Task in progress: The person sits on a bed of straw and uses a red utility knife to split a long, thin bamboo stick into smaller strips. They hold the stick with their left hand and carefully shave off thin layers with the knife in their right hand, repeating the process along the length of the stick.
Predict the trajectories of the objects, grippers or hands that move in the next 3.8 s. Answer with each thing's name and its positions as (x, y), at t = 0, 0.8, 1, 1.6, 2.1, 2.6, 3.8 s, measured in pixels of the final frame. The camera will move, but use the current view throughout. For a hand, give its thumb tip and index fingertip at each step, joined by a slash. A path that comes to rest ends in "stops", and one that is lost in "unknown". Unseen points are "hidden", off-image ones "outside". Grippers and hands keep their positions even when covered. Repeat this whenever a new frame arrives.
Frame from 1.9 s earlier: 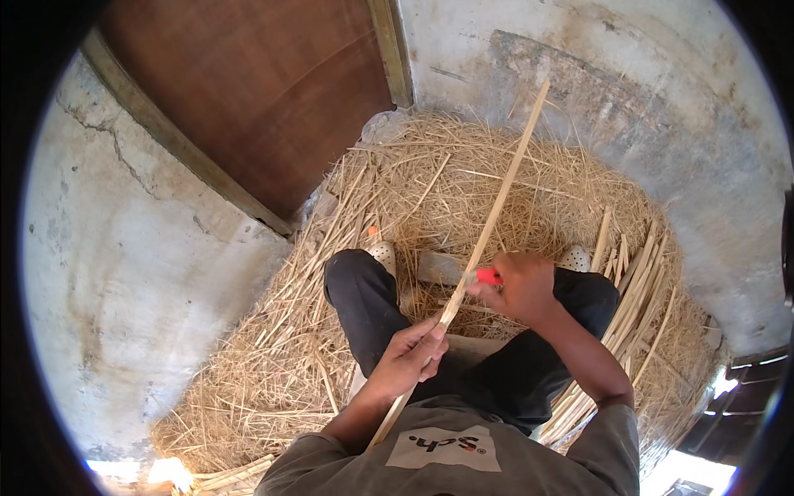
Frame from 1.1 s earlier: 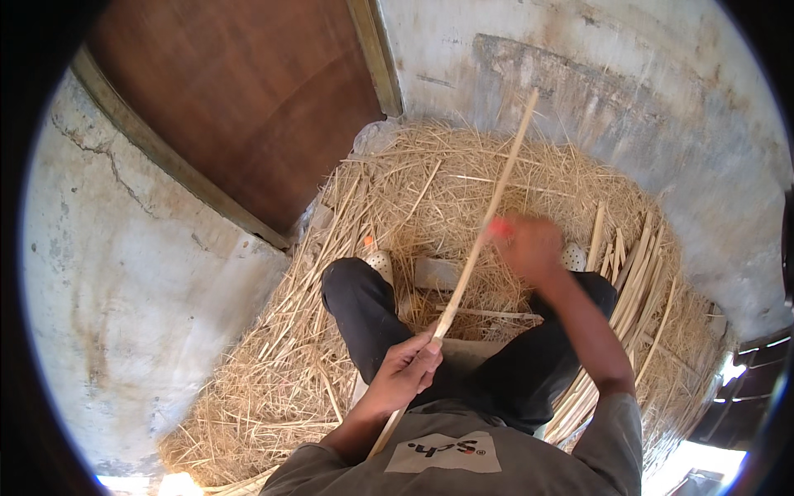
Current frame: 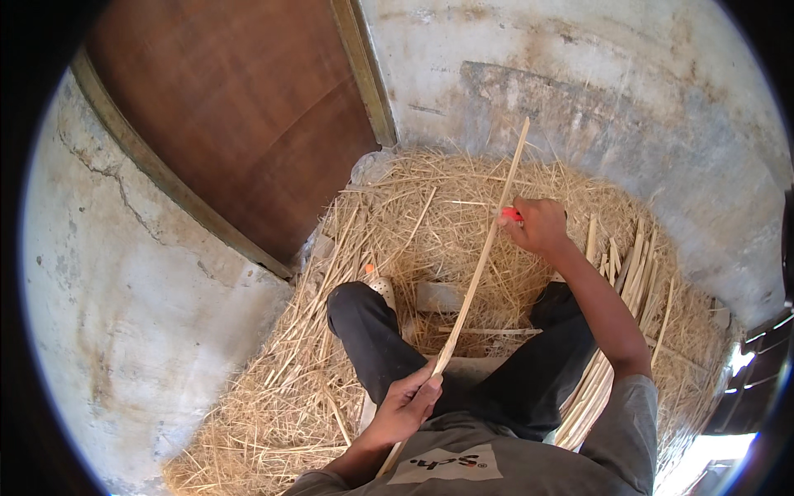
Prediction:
long thin bamboo strip: (473, 290) (439, 278) (451, 267) (457, 273) (455, 275) (455, 287) (454, 261)
red utility knife: (511, 215) (552, 181) (485, 268) (471, 274) (483, 245) (475, 275) (473, 273)
left hand: (439, 381)/(443, 354) (411, 363)/(424, 350) (427, 329)/(438, 312) (442, 342)/(439, 314) (438, 350)/(438, 327) (437, 365)/(440, 341) (428, 314)/(452, 312)
right hand: (499, 217)/(522, 217) (547, 179)/(556, 198) (478, 277)/(498, 262) (461, 279)/(488, 269) (467, 252)/(497, 248) (466, 280)/(490, 271) (459, 290)/(487, 272)

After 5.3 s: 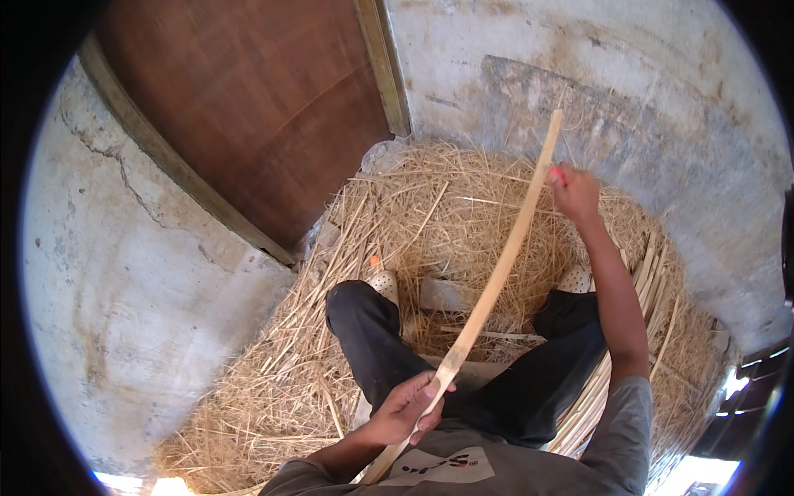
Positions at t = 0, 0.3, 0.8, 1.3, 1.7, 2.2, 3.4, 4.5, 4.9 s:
long thin bamboo strip: (491, 293) (501, 314) (495, 309) (474, 294) (498, 299) (500, 319) (469, 252) (484, 284) (494, 301)
red utility knife: (557, 175) (581, 174) (573, 188) (596, 183) (570, 182) (583, 177) (487, 269) (551, 171) (572, 177)
left hand: (429, 385)/(452, 389) (425, 410)/(446, 414) (426, 392)/(448, 401) (413, 385)/(433, 391) (431, 399)/(448, 402) (429, 419)/(438, 424) (449, 313)/(458, 318) (441, 383)/(448, 375) (430, 417)/(438, 410)
right hand: (548, 167)/(563, 178) (570, 170)/(582, 176) (562, 186)/(578, 189) (593, 181)/(595, 186) (560, 179)/(568, 190) (578, 178)/(591, 180) (468, 286)/(503, 267) (536, 168)/(553, 183) (560, 176)/(575, 189)

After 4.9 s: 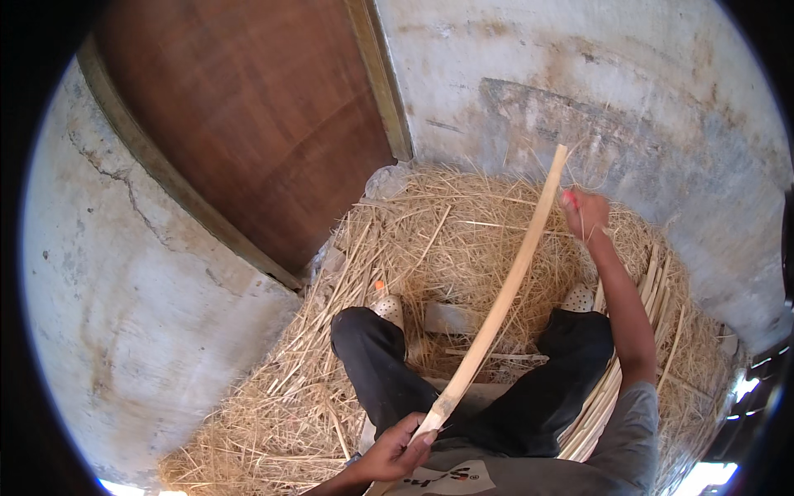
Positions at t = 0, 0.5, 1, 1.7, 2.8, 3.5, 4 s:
long thin bamboo strip: (493, 325) (521, 352) (465, 301) (466, 286) (467, 291) (465, 292) (480, 307)
red utility knife: (569, 198) (611, 185) (541, 257) (490, 284) (504, 261) (485, 298) (534, 203)
left hand: (431, 438)/(439, 430) (424, 471)/(428, 455) (440, 374)/(446, 374) (444, 341)/(460, 347) (436, 363)/(451, 367) (430, 365)/(447, 373) (434, 388)/(449, 397)
right hand: (557, 198)/(573, 210) (608, 176)/(613, 196) (524, 269)/(550, 265) (468, 306)/(503, 290) (481, 275)/(511, 272) (468, 307)/(506, 288) (509, 214)/(535, 222)

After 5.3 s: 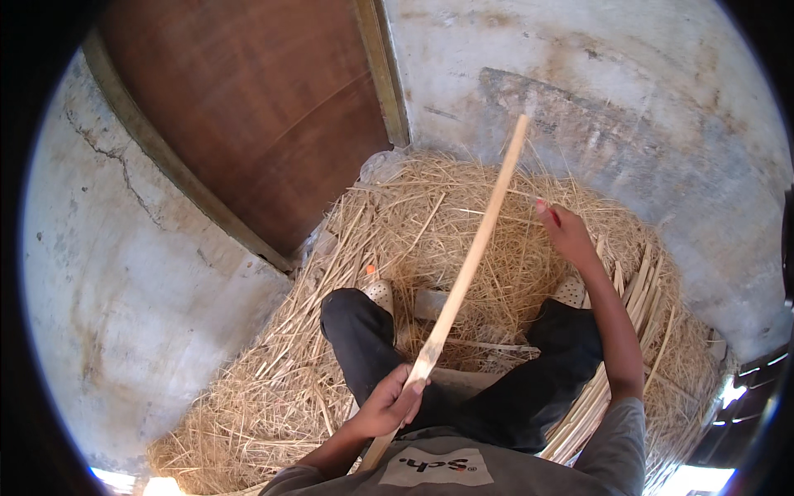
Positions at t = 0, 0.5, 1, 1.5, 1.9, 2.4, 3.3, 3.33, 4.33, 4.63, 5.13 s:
long thin bamboo strip: (458, 293) (474, 281) (495, 312) (494, 332) (490, 316) (456, 268) (476, 272) (475, 271) (507, 318) (508, 335) (452, 283)
red utility knife: (546, 210) (517, 232) (575, 170) (593, 171) (589, 231) (506, 265) (514, 236) (511, 238) (595, 181) (610, 173) (514, 272)
left hand: (421, 383)/(428, 384) (430, 366)/(442, 374) (417, 425)/(427, 430) (409, 441)/(421, 441) (411, 425)/(417, 429) (434, 339)/(439, 341) (436, 347)/(450, 357) (436, 347)/(450, 357) (421, 436)/(429, 438) (415, 450)/(424, 450) (428, 353)/(431, 354)
right hand: (537, 211)/(549, 228) (499, 247)/(524, 246) (569, 168)/(580, 183) (590, 167)/(596, 174) (579, 221)/(598, 239) (490, 281)/(512, 268) (492, 251)/(522, 250) (489, 259)/(520, 256) (589, 174)/(597, 188) (610, 168)/(615, 180) (501, 281)/(526, 272)

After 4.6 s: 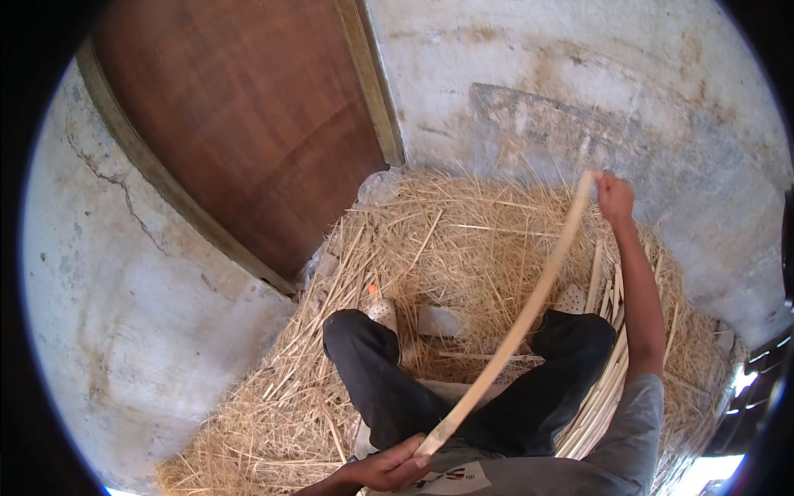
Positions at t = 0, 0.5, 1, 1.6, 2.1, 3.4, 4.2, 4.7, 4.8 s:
long thin bamboo strip: (510, 345) (451, 298) (468, 297) (464, 297) (469, 319) (465, 292) (464, 294) (461, 296) (457, 299)
red utility knife: (603, 177) (512, 284) (490, 303) (516, 234) (532, 216) (534, 259) (482, 316) (496, 275) (477, 307)
left hand: (423, 461)/(432, 461) (431, 366)/(435, 368) (444, 371)/(449, 373) (433, 395)/(436, 387) (433, 413)/(436, 406) (436, 378)/(442, 381) (442, 356)/(450, 367) (437, 369)/(440, 381) (434, 370)/(438, 383)
right hand: (601, 172)/(608, 184) (500, 293)/(524, 283) (472, 320)/(506, 299) (494, 245)/(526, 242) (512, 221)/(539, 225) (520, 263)/(536, 265) (464, 330)/(493, 312) (473, 293)/(503, 287) (465, 310)/(496, 299)

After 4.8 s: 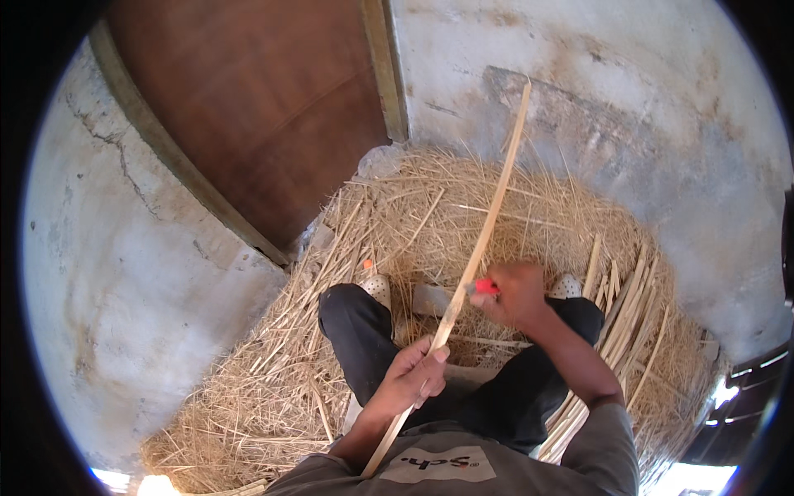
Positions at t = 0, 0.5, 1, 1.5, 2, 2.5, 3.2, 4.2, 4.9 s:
long thin bamboo strip: (468, 277) (486, 287) (493, 297) (514, 321) (460, 278) (465, 273) (483, 285) (466, 282) (463, 271)
red utility knife: (485, 286) (543, 207) (548, 206) (600, 177) (484, 293) (492, 267) (542, 207) hidden (492, 264)
left hand: (441, 349)/(444, 362) (444, 366)/(449, 378) (449, 390)/(451, 398) (439, 432)/(436, 436) (445, 346)/(445, 350) (443, 346)/(450, 352) (450, 369)/(453, 375) (446, 363)/(444, 362) (449, 343)/(449, 345)
right hand: (474, 288)/(503, 279) (514, 222)/(534, 231) (538, 198)/(554, 208) (591, 166)/(595, 188) (475, 297)/(499, 289) (472, 278)/(502, 271) (523, 205)/(541, 217) (518, 250)/(546, 262) (474, 276)/(503, 269)

